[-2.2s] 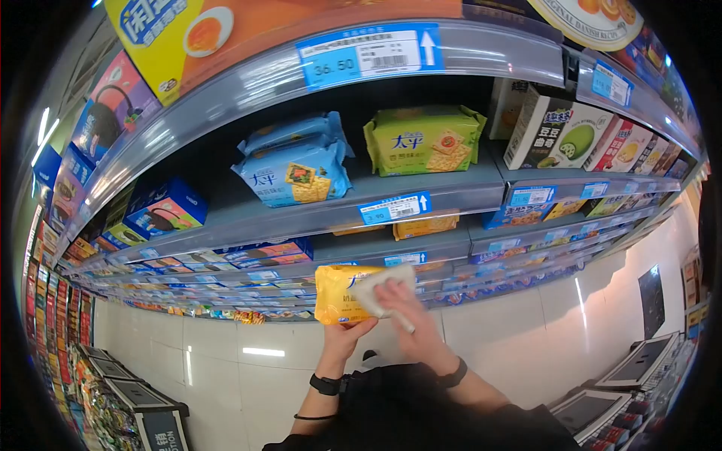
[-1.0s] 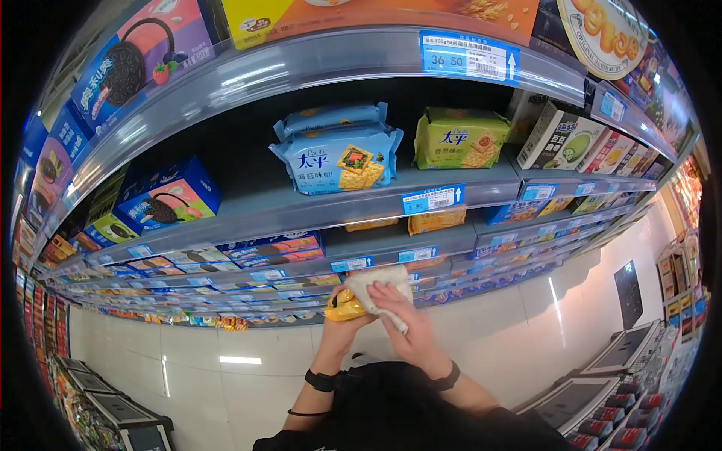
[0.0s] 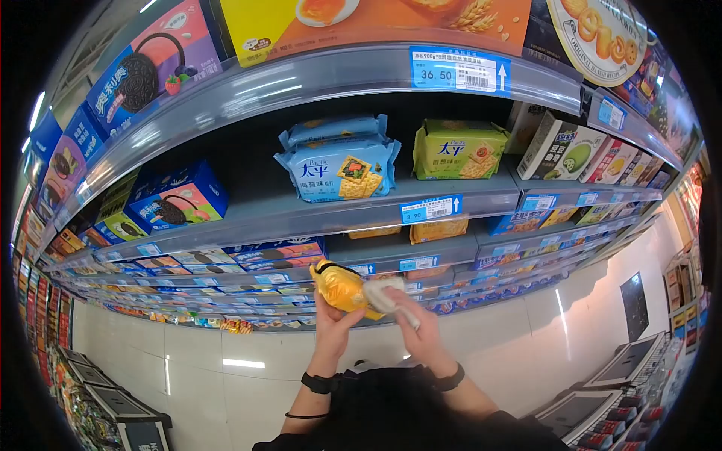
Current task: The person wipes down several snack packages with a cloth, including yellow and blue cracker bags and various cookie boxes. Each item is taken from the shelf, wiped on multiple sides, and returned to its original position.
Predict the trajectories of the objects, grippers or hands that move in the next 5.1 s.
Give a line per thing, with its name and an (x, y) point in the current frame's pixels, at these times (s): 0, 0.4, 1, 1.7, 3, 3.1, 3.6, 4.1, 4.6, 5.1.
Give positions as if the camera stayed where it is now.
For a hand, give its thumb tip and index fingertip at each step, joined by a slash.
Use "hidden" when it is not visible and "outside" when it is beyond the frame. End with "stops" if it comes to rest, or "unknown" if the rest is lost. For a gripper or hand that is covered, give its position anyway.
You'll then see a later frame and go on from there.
white cleaning cloth: (384, 294) (366, 305) (378, 306) (397, 296) (379, 305) (372, 310) (354, 331) (357, 340) (356, 349) (370, 337)
yellow cracker bag: (344, 289) (352, 310) (361, 327) (368, 315) (357, 312) (349, 317) (341, 318) (339, 318) (345, 317) (347, 311)
left hand: (362, 312)/(333, 278) (335, 304)/(360, 295) (330, 301)/(367, 294) (344, 312)/(359, 303) (332, 306)/(358, 294) (324, 307)/(353, 294) (307, 303)/(347, 291) (304, 305)/(343, 291) (312, 306)/(349, 296) (300, 308)/(352, 297)
right hand: (395, 316)/(390, 299) (378, 330)/(366, 315) (392, 338)/(373, 324) (408, 318)/(403, 300) (388, 332)/(379, 314) (383, 337)/(371, 320) (379, 356)/(356, 348) (387, 365)/(357, 358) (380, 380)/(357, 379) (394, 363)/(362, 360)

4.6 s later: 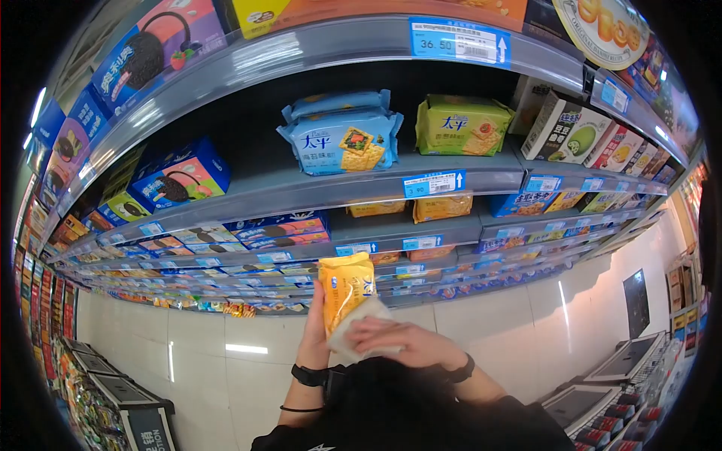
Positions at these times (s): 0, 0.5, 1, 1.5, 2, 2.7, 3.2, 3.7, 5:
white cleaning cloth: (357, 325) (371, 314) (374, 318) (368, 301) (371, 304) (387, 282) (407, 272) (384, 274) (404, 310)
yellow cracker bag: (346, 293) (348, 288) (345, 291) (340, 294) (339, 296) (347, 276) (334, 278) (351, 284) (353, 263)
left hand: (312, 281)/(350, 272) (301, 283)/(353, 274) (323, 292)/(344, 282) (321, 282)/(347, 272) (322, 287)/(344, 278) (331, 283)/(346, 270) (338, 292)/(318, 274) (356, 304)/(338, 277) (349, 275)/(318, 259)
right hand: (380, 358)/(357, 356) (395, 342)/(362, 337) (394, 349)/(371, 340) (391, 330)/(367, 315) (393, 324)/(370, 315) (391, 307)/(384, 287) (416, 292)/(411, 277) (405, 299)/(386, 278) (414, 301)/(403, 294)

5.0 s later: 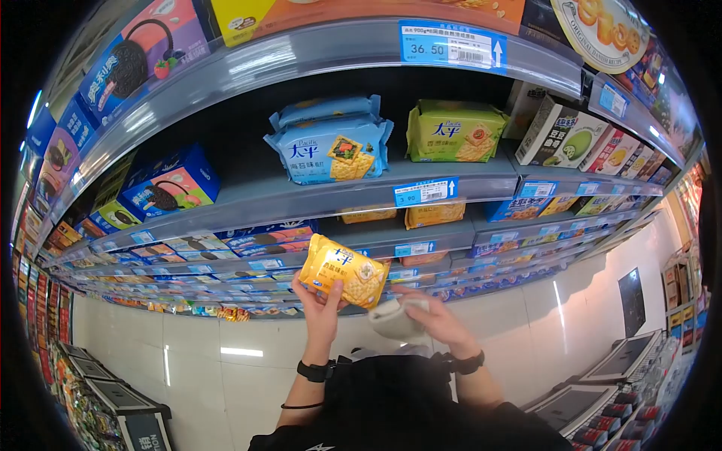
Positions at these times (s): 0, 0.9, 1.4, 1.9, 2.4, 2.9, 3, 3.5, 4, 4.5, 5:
white cleaning cloth: (396, 319) (377, 257) (421, 247) (450, 235) (462, 241) (473, 277) (480, 283) (479, 293) (450, 304) (488, 285) (482, 284)
yellow cracker bag: (344, 272) (363, 227) stops
yellow cracker bag: (434, 214) (434, 214) (434, 214) (434, 214) (443, 219) (452, 254) (458, 275) (406, 314) (410, 327) (445, 317) (440, 317)
left hand: (340, 284)/(309, 267) (354, 271)/(335, 237) (383, 262)/(375, 242) (426, 243)/(410, 215) (436, 254)/(419, 225) (459, 279)/(468, 251) (470, 297)/(433, 247) (420, 341)/(403, 307) (426, 351)/(411, 316) (465, 336)/(443, 298) (463, 335)/(442, 299)
right hand: (405, 310)/(394, 303) (389, 253)/(381, 247) (436, 242)/(429, 236) (463, 227)/(457, 220) (474, 235)/(467, 230) (481, 270)/(474, 263) (481, 276)/(473, 270) (488, 303)/(488, 288) (454, 329)/(453, 312) (490, 313)/(489, 294) (487, 311)/(484, 295)

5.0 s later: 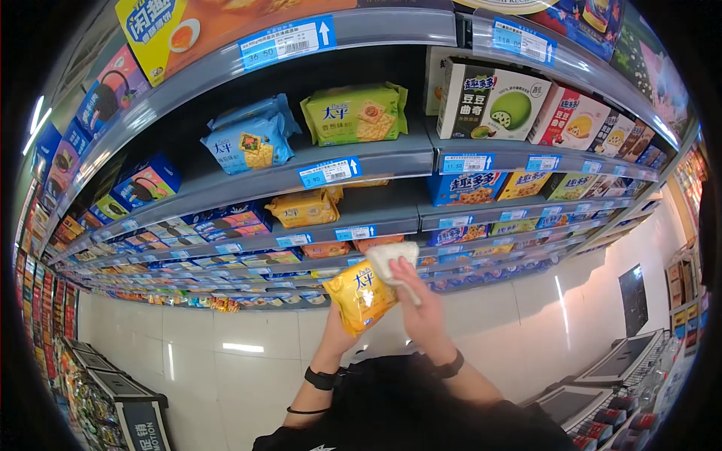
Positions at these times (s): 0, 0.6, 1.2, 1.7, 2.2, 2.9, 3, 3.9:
white cleaning cloth: (390, 262) (360, 271) (348, 285) (352, 281) (353, 284) (333, 300) (351, 282) (356, 274)
yellow cracker bag: (361, 297) (330, 273) (321, 297) (321, 296) (330, 288) (313, 305) (320, 304) (320, 292)
left hand: (379, 315)/(360, 278) (354, 304)/(344, 276) (343, 312)/(323, 277) (334, 313)/(312, 280) (359, 316)/(337, 279) (348, 324)/(331, 292) (346, 325)/(329, 292) (325, 318)/(314, 283)
right hand: (398, 291)/(391, 273) (376, 297)/(366, 281) (361, 313)/(349, 298) (366, 309)/(355, 294) (373, 303)/(366, 287) (350, 327)/(332, 317) (367, 306)/(355, 294) (367, 302)/(359, 286)

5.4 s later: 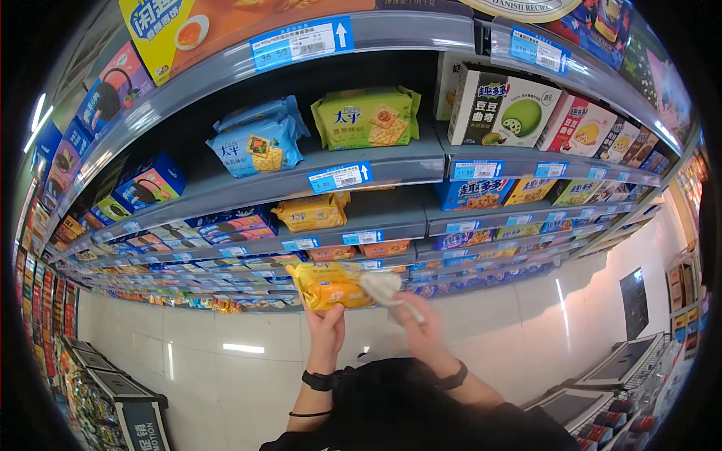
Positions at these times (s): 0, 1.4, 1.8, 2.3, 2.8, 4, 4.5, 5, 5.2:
white cleaning cloth: (381, 289) (464, 277) (483, 259) (488, 299) (445, 263) (398, 225) (466, 232) (515, 215) (510, 215)
yellow cracker bag: (333, 286) (427, 292) (428, 284) (409, 271) (388, 243) (369, 212) (384, 205) stops
left hand: (340, 308)/(317, 279) (438, 315)/(427, 268) (414, 292)/(425, 267) (396, 290)/(389, 266) (363, 249)/(354, 237) (368, 233)/(348, 210) (381, 225)/(363, 207) (462, 216)/(443, 196) (466, 213)/(446, 191)
right hand: (393, 316)/(384, 302) (478, 299)/(468, 290) (495, 286)/(491, 270) (490, 274)/(480, 268) (452, 254)/(444, 232) (402, 221)/(404, 204) (471, 235)/(466, 218) (514, 223)/(517, 211) (511, 222)/(513, 211)

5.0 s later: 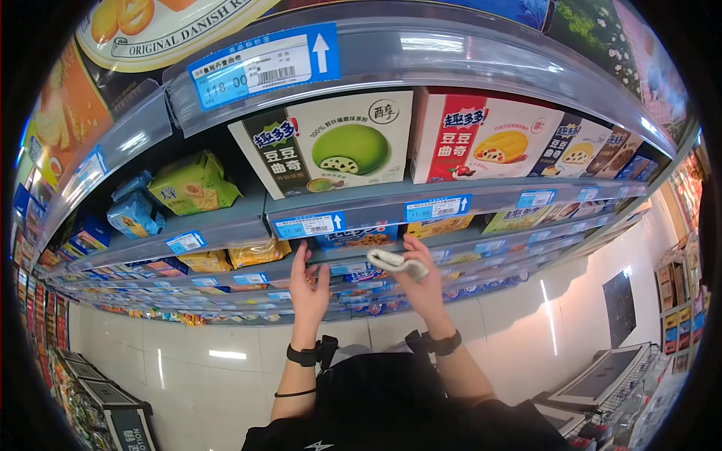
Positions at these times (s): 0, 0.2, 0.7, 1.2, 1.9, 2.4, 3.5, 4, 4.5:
white cleaning cloth: (395, 264) (389, 263) (384, 262) (394, 295) (375, 344) (336, 358) (322, 381) (325, 381) (333, 381)
blue Chips Ahoy cookie box: (358, 237) (358, 237) (356, 238) (357, 255) (325, 334) (341, 316) (341, 316) (348, 312) (358, 320)
left hand: (326, 267)/(305, 243) (333, 262)/(309, 237) (340, 267)/(314, 242) (327, 297)/(314, 271) (287, 348)/(314, 323) (279, 328)/(320, 312) (287, 342)/(327, 324) (306, 353)/(322, 327) (300, 341)/(335, 331)
right hand: (394, 273)/(399, 259) (392, 271)/(394, 258) (388, 269)/(390, 256) (396, 302)/(401, 291) (381, 341)/(386, 326) (358, 381)/(331, 364) (359, 389)/(324, 385) (357, 395)/(324, 398) (363, 395)/(331, 395)

